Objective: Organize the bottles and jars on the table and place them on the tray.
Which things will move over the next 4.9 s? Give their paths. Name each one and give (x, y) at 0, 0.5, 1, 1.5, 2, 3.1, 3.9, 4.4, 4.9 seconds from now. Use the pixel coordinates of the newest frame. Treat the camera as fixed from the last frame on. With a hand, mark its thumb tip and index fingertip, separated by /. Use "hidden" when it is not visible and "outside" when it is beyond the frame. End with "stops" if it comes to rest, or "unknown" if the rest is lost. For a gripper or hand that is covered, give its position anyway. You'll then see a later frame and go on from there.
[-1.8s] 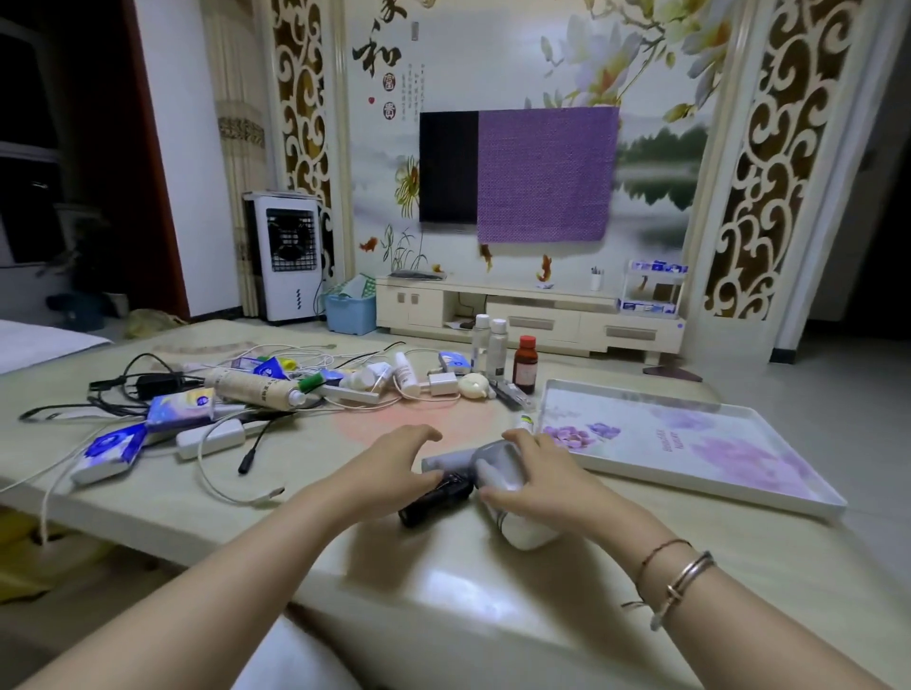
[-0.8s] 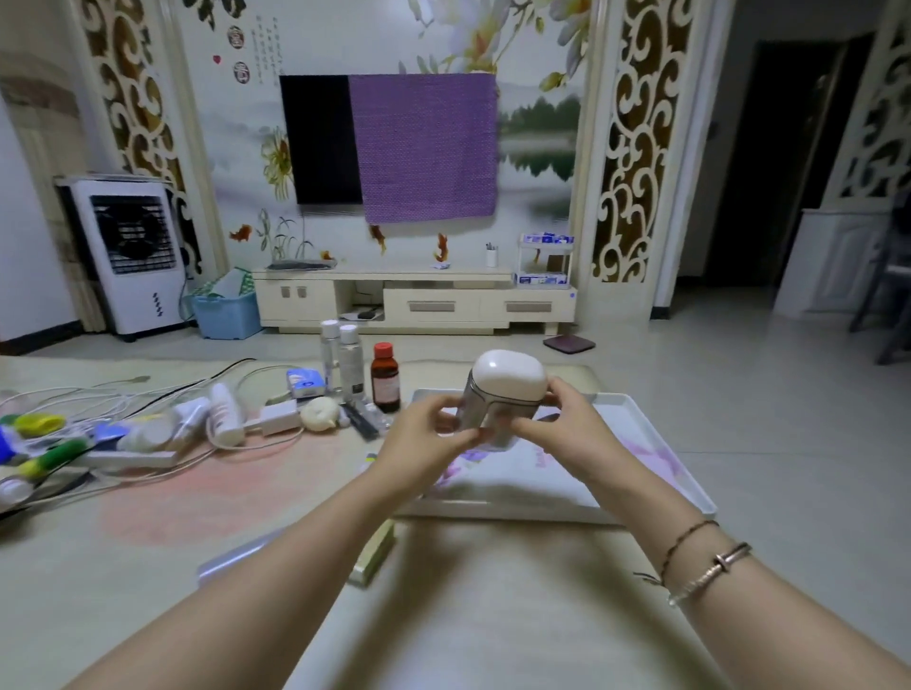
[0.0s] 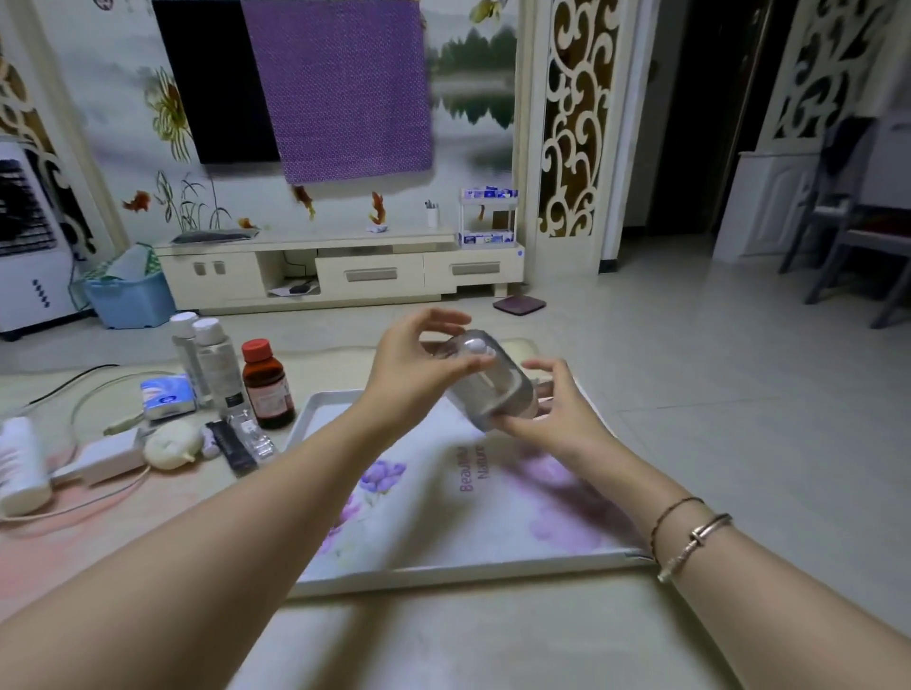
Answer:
gray domed container with white base: (488, 380) (497, 372) (492, 366) (490, 364) (490, 364) (490, 364) (492, 369) (479, 363) (478, 358)
beige spray can: outside outside outside outside outside outside (569, 388) (566, 347) (558, 341)
left hand: (493, 359)/(471, 321) (454, 404)/(437, 377) (430, 439)/(418, 405) (368, 505)/(378, 481) outside outside (529, 416)/(500, 357) (526, 405)/(466, 350) (512, 389)/(457, 369)
right hand: (486, 417)/(520, 366) (485, 404)/(506, 379) (487, 405)/(510, 375) (458, 454)/(455, 438) outside outside (541, 419)/(564, 386) (548, 379)/(568, 355) (542, 375)/(564, 353)

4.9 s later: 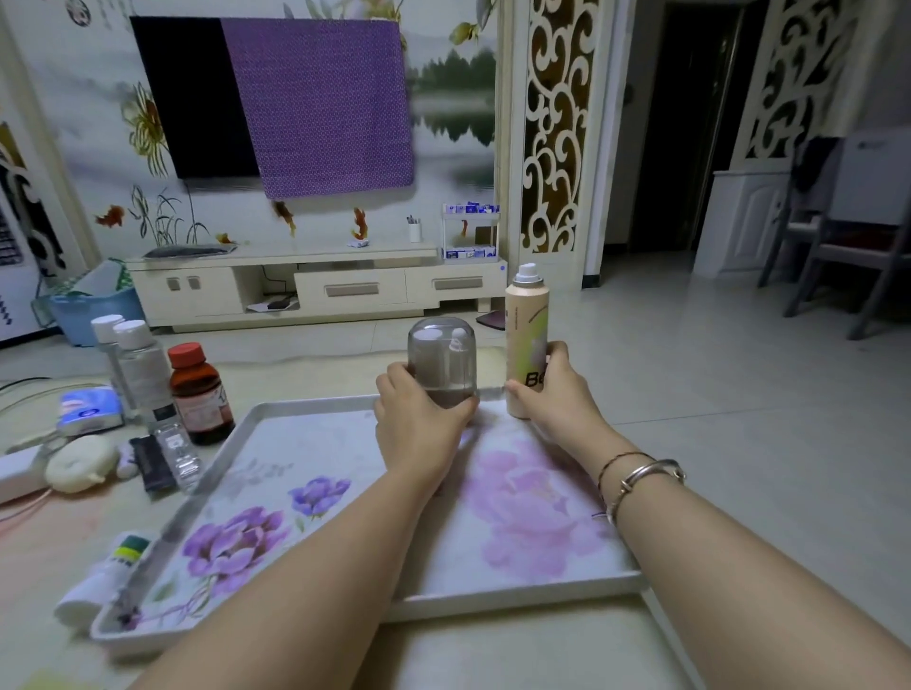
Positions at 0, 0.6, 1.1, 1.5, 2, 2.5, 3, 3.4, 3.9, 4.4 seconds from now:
gray domed container with white base: (443, 364) (478, 364) stops
clear bottle with white cap: (114, 363) (114, 363) (114, 363) (114, 363) (114, 363) (103, 363) (102, 375) (29, 309) (204, 364) (256, 406)
clear bottle with white cap: (145, 373) (145, 373) (145, 373) (145, 373) (145, 373) (138, 374) (128, 376) (99, 330) (369, 363) (411, 370)
left hand: (474, 395)/(415, 374) (513, 397)/(454, 371) (511, 390)/(445, 368) (462, 416)/(411, 376) (68, 437)/(43, 411) (105, 372)/(72, 327) (127, 374)/(97, 358) (89, 310)/(59, 282) (257, 348)/(228, 323) (300, 390)/(275, 361)
right hand: (508, 381)/(532, 356) (515, 395)/(540, 376) (516, 398)/(541, 377) (538, 398)/(566, 375) (141, 406)/(155, 382) (122, 356)/(142, 331) (110, 361)/(132, 351) (78, 301)/(113, 285) (351, 339)/(362, 321) (399, 340)/(421, 317)

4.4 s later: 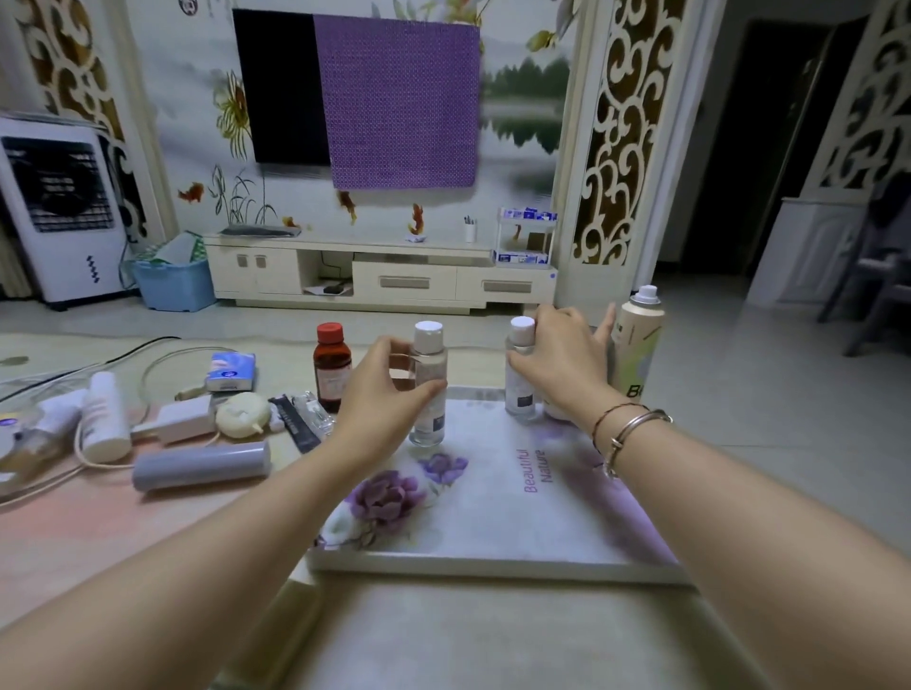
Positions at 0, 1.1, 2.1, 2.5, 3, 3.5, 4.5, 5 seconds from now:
clear bottle with white cap: (428, 384) (446, 380) (484, 366) (451, 372) stops
clear bottle with white cap: (522, 368) (498, 370) stops
brown bottle with red cap: (332, 367) (332, 367) (332, 367) (332, 367) (321, 370) (407, 349) (386, 390) (386, 390)
left hand: (441, 375)/(422, 348) (463, 399)/(437, 350) (389, 420)/(368, 441) (363, 421)/(373, 390) (300, 416)/(298, 406) (288, 426)/(300, 417) (213, 389)/(234, 378) (129, 415)/(73, 412)
right hand: (513, 340)/(533, 321) (457, 336)/(456, 318) (496, 314)/(498, 313) (457, 324)/(457, 294) (318, 349)/(312, 319) (410, 309)/(417, 294) (324, 377)/(319, 358) (172, 426)/(166, 411)

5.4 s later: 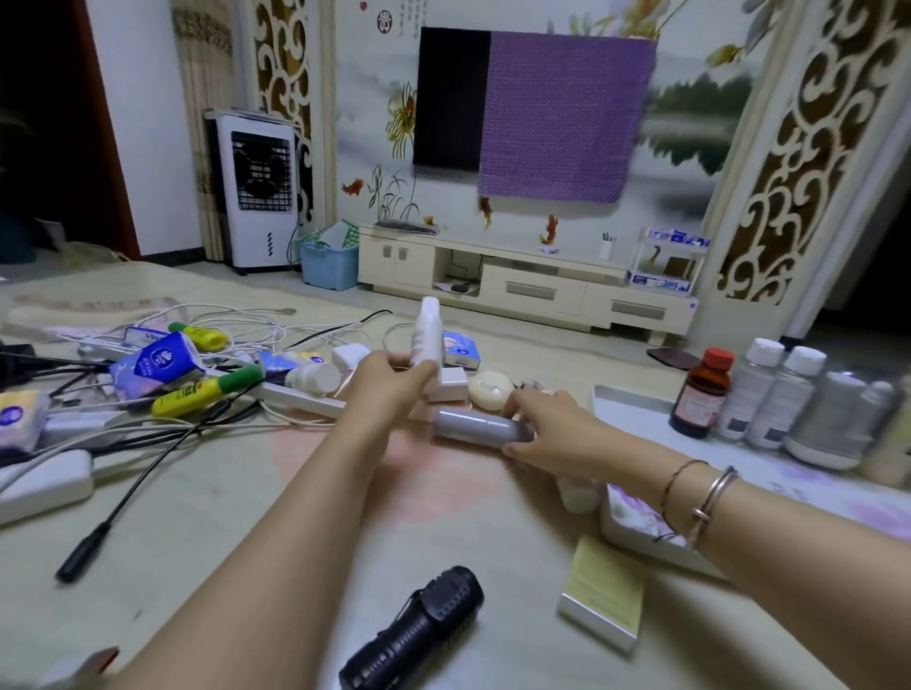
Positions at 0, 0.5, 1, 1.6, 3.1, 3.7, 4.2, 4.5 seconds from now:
slim white lotion bottle: (427, 341) (544, 335) (595, 368) (589, 375) (635, 387) (638, 375) stops
gray cylindrical bottle: (480, 428) (614, 401) (672, 383) stops
black flashlight: (413, 630) (413, 630) (413, 630) (413, 630) (413, 630) (413, 630) (580, 540) (784, 466)
left hand: (429, 359)/(420, 359) (567, 359)/(543, 353) (601, 402)/(584, 381) (593, 408)/(578, 389) (554, 364)/(561, 356) (408, 429)/(431, 420) (550, 474)/(543, 493) (744, 465)/(782, 511)
right hand: (504, 442)/(503, 416) (619, 371)/(625, 369) (667, 348)/(673, 334) (666, 351)/(680, 344) (630, 334)/(637, 322) (485, 524)/(520, 529) (550, 509)/(577, 482) (796, 424)/(812, 400)

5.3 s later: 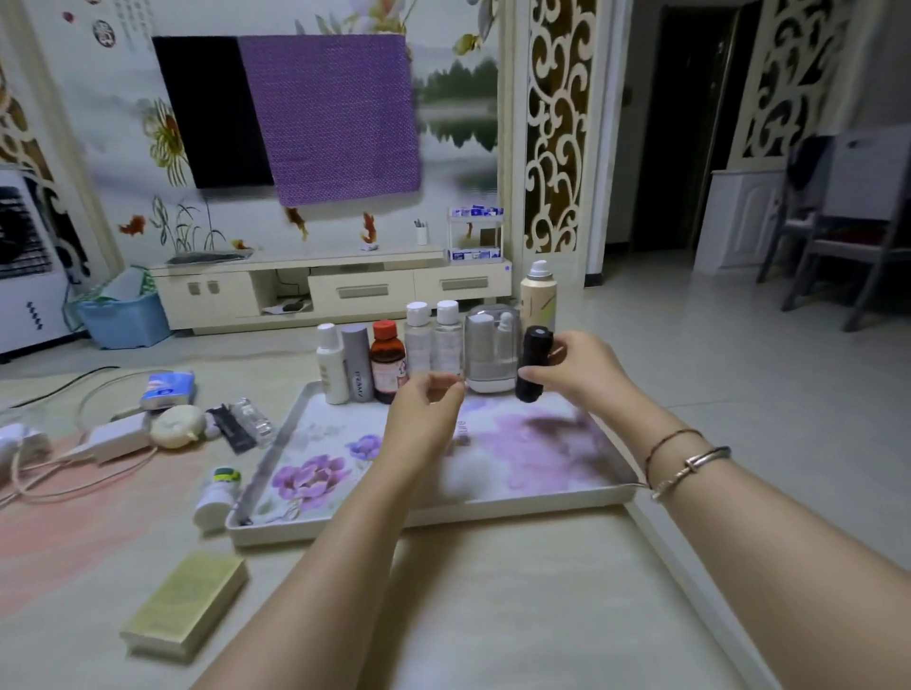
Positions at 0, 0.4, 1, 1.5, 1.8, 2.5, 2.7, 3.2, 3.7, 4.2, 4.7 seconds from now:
white pill bottle with green label: (216, 498) (216, 498) (216, 498) (216, 498) (216, 498) (216, 498) (214, 500) (279, 372) (306, 388) stops
left hand: (458, 380)/(459, 377) (446, 393)/(453, 392) (446, 393)/(454, 395) (244, 404)/(259, 392) (140, 467)/(148, 451) (88, 478)/(111, 457) (104, 484)/(131, 462) (142, 473)/(159, 457) (152, 471)/(161, 459) (152, 471)/(161, 459) outside
right hand: (519, 371)/(525, 358) (538, 374)/(548, 365) (545, 375)/(576, 353) (343, 453)/(339, 457) (210, 458)/(214, 448) (148, 502)/(185, 469) (192, 531)/(198, 474) (278, 372)/(282, 356) (293, 380)/(305, 369) (304, 378)/(289, 356) (114, 430)/(104, 403)

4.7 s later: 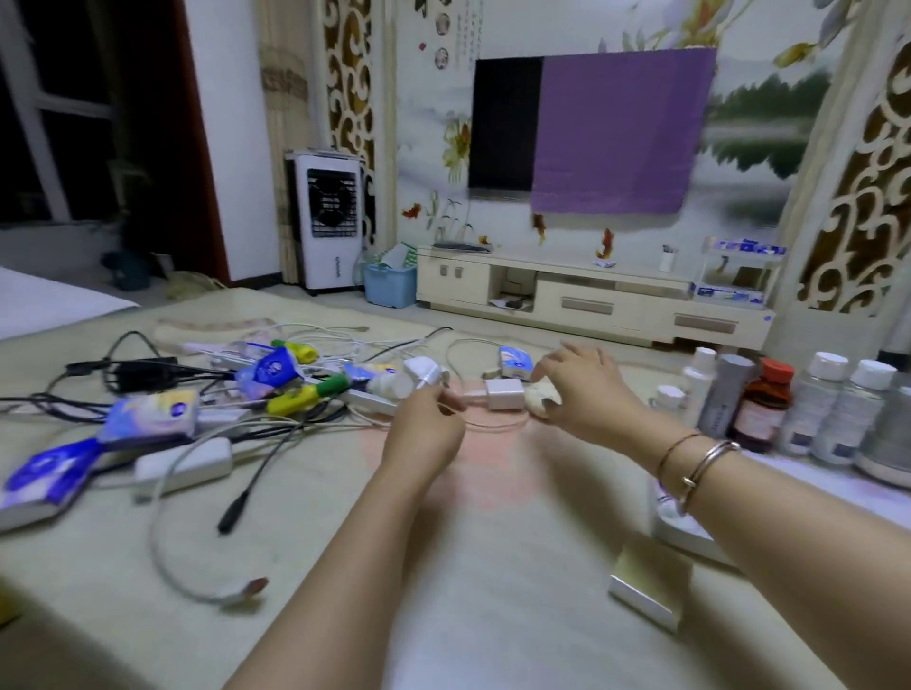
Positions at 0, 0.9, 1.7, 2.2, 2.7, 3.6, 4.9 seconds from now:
white pill bottle with green label: (666, 403) (666, 403) (666, 403) (666, 403) (667, 406) (715, 432) outside
small white jar: (390, 384) (525, 362) (755, 434) (739, 429) hidden hidden (769, 436)
small foundation bottle with silver cap: (428, 380) (428, 380) (570, 375) (636, 401) (634, 398) (668, 383) (699, 393)
left hand: (452, 418)/(470, 404) (429, 390)/(412, 381) (572, 386)/(562, 375) (642, 420)/(632, 400) (640, 416)/(628, 398) (674, 388)/(666, 379) (795, 429)/(765, 425)
right hand: (538, 393)/(527, 368) (525, 360)/(532, 347) (749, 417)/(763, 409) (752, 416)/(750, 405) (677, 390)/(682, 386) (713, 413)/(727, 405) outside

